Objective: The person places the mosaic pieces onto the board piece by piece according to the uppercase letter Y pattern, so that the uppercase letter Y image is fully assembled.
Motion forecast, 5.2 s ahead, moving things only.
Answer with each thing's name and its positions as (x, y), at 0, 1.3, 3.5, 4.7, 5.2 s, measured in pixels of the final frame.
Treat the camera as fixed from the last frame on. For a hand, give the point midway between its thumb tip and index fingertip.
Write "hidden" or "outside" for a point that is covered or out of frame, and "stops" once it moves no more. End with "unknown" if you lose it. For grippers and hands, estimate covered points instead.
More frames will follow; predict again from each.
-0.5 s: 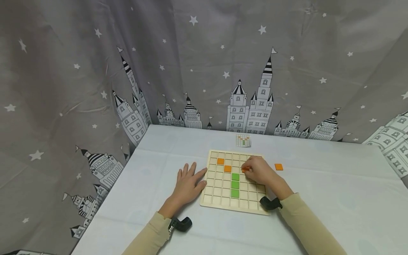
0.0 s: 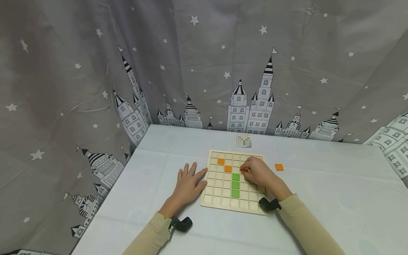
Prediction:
right hand: (235, 171) (234, 170) (270, 166) (268, 168) (268, 170)

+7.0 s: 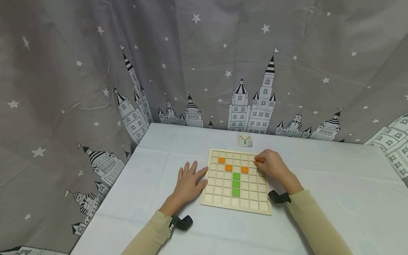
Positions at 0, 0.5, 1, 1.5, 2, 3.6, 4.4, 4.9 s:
orange square mosaic tile: (259, 160) (252, 160) (247, 161) stops
right hand: (247, 161) (240, 162) (236, 162) (234, 163) (234, 163) (235, 161) (254, 166) (275, 172)

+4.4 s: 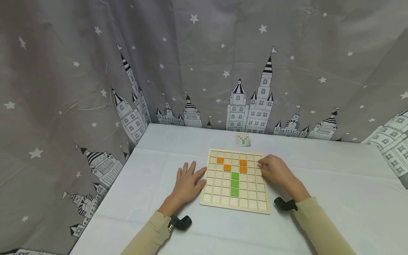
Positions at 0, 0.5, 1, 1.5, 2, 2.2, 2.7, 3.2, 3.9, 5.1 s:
left hand: (198, 173) (198, 174) (183, 163) (173, 143) (171, 139) (171, 139) unknown
right hand: (253, 166) (273, 172) (288, 169) (296, 155) stops

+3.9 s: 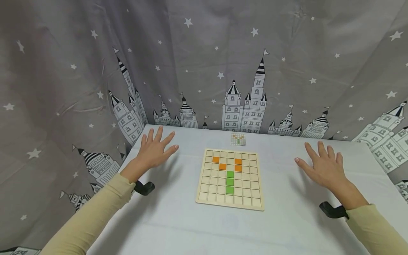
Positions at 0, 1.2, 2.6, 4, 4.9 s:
orange square mosaic tile: (238, 161) (238, 161) (237, 162) (237, 163) (246, 160)
right hand: (292, 150) (230, 158) (228, 164) (227, 164) (236, 163)

